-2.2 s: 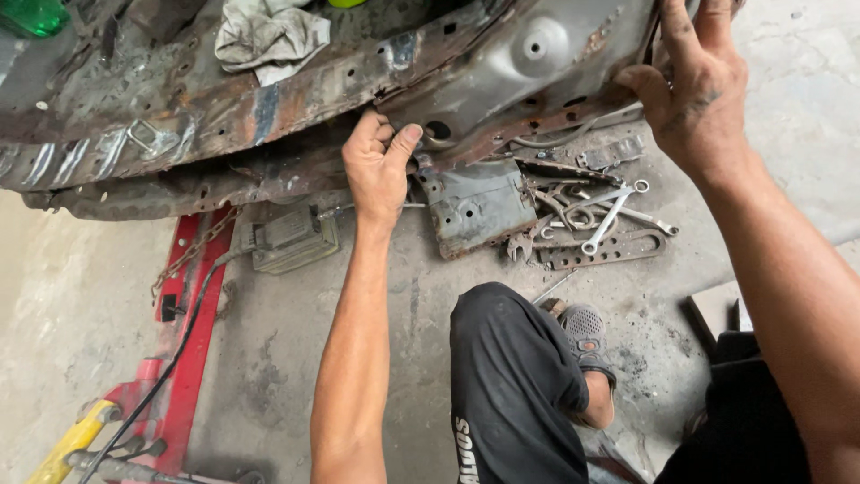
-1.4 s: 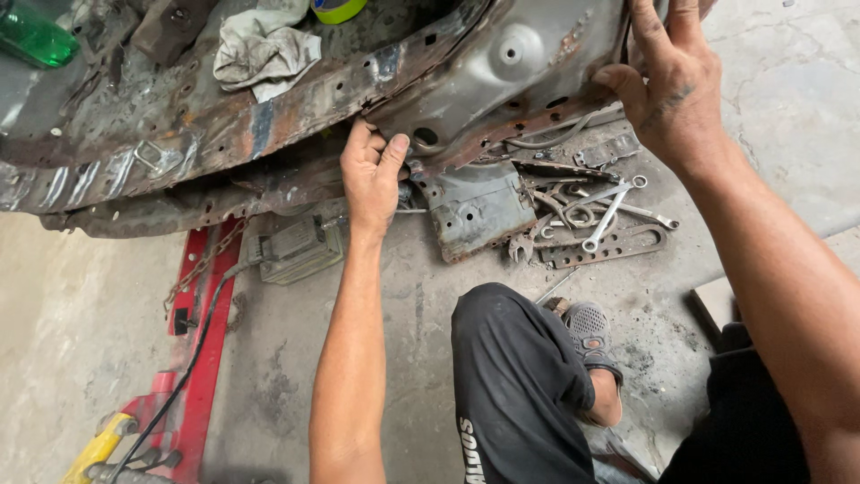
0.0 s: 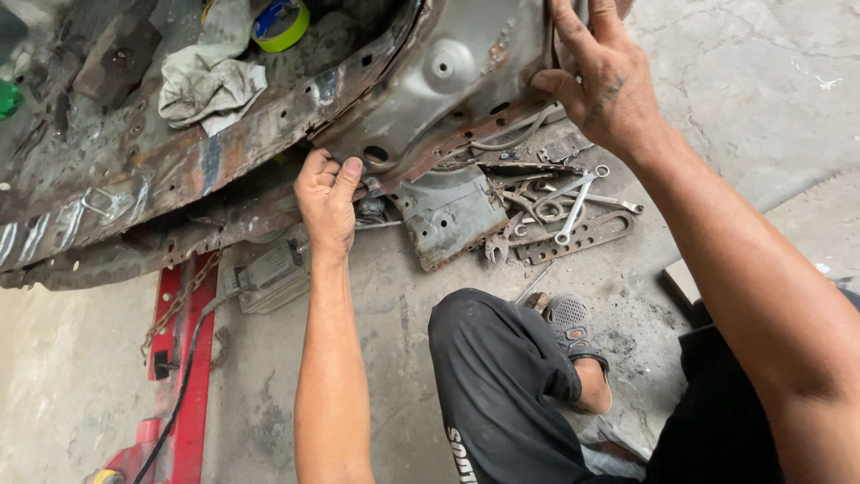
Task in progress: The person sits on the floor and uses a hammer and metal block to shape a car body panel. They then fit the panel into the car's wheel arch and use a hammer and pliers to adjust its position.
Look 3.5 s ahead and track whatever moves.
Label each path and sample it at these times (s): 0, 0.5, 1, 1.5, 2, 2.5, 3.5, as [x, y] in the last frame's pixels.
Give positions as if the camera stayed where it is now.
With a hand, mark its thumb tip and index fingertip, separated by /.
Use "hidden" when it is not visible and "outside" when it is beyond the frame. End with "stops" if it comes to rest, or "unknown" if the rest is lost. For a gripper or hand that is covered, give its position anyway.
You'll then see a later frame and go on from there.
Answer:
left hand: [355, 159]/[345, 152] [365, 159]/[349, 163] [364, 157]/[350, 150] [376, 160]/[357, 151] [346, 165]/[321, 152] outside outside
right hand: [537, 81]/outside [537, 80]/outside [542, 76]/[559, 1] [542, 74]/outside [529, 83]/outside [519, 82]/[519, 0] [500, 95]/[519, 18]

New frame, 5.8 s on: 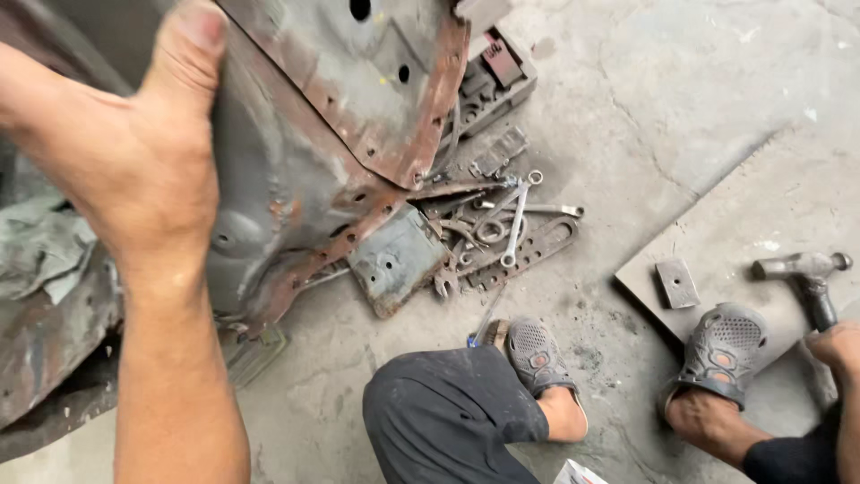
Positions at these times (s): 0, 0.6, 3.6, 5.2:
ball-peen hammer with steel handle: [822, 312] [814, 230] hidden [611, 425]
right hand: [808, 327]/[819, 335] [780, 218]/[806, 205] [530, 278]/[531, 217] [456, 274]/[480, 225]

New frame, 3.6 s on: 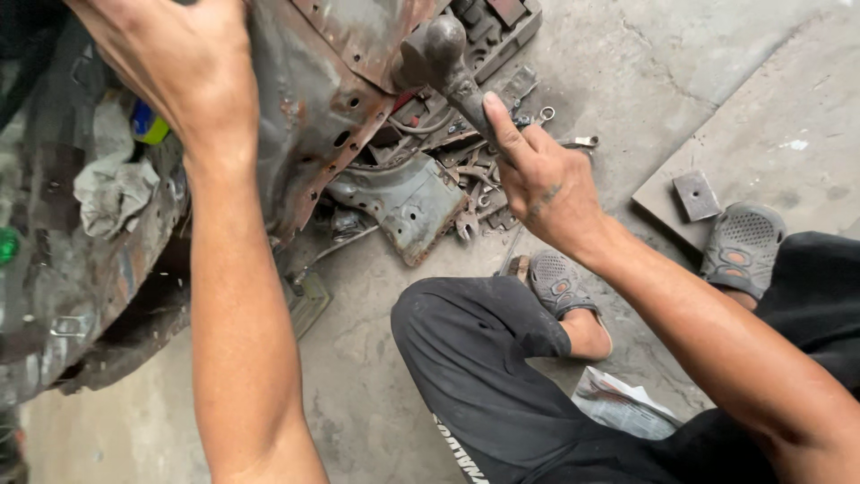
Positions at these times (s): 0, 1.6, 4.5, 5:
ball-peen hammer with steel handle: [484, 118] [452, 139] [356, 143] [402, 112]
left hand: [221, 1]/outside [302, 41]/outside unknown
right hand: [511, 168]/[497, 99] [447, 176]/[463, 126] [436, 152]/[390, 95] [469, 130]/[427, 72]

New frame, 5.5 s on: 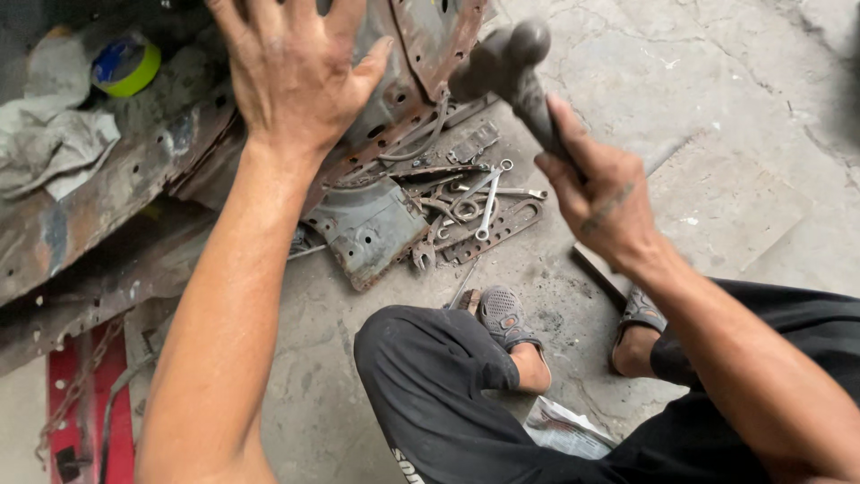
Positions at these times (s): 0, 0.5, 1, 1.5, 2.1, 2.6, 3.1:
ball-peen hammer with steel handle: [548, 132] [515, 116] [568, 69] [498, 155] [514, 157] [600, 205] [630, 241]
right hand: [535, 158]/[543, 86] [504, 165]/[513, 93] [543, 98]/[563, 45] [497, 134]/[488, 143] [500, 133]/[488, 128] [598, 215]/[599, 194] [534, 232]/[535, 230]

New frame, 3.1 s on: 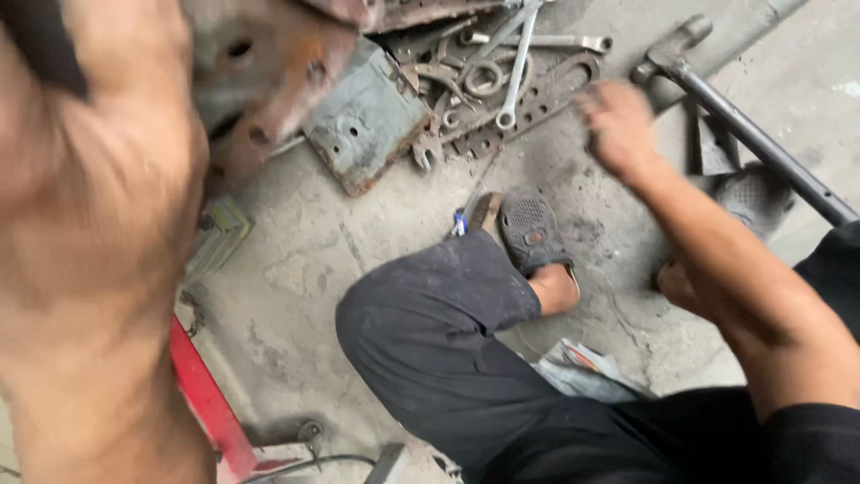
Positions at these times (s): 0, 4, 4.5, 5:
left hand: [167, 140]/[105, 109] outside outside outside

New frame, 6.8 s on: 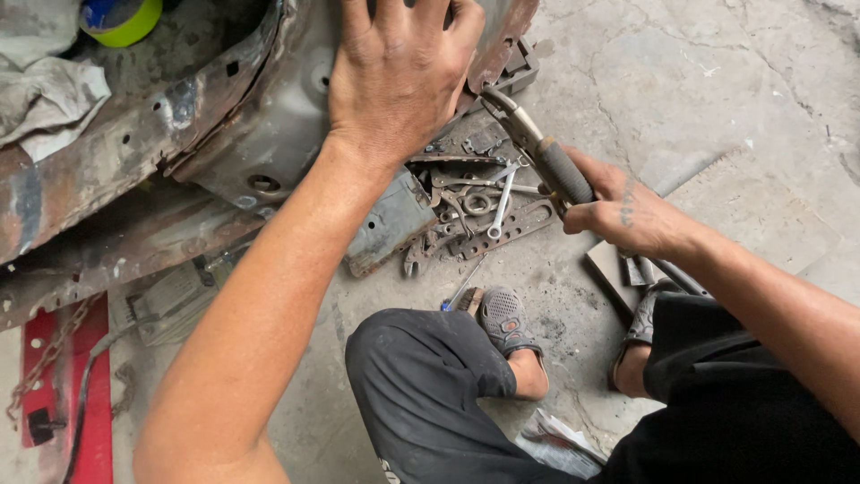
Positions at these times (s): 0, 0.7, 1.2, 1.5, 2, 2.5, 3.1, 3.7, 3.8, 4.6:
locking pliers with yellow and grey grips: [548, 164] [546, 161] [537, 159] [537, 159] [529, 161] [534, 157] [529, 150] [522, 144] stops
left hand: [437, 40]/[437, 9] [437, 38]/[437, 8] [434, 41]/[439, 13] [435, 41]/[442, 8] [430, 35]/[434, 17] [441, 45]/[458, 7] [582, 251]/[601, 251] [563, 227]/[608, 236] [564, 226]/[603, 243] [564, 225]/[581, 223]
right hand: [569, 223]/[540, 154] [562, 218]/[544, 179] [548, 217]/[542, 198] [548, 213]/[535, 195] [531, 210]/[530, 196] [528, 205]/[532, 194] [522, 194]/[537, 189] [518, 187]/[521, 180] stops

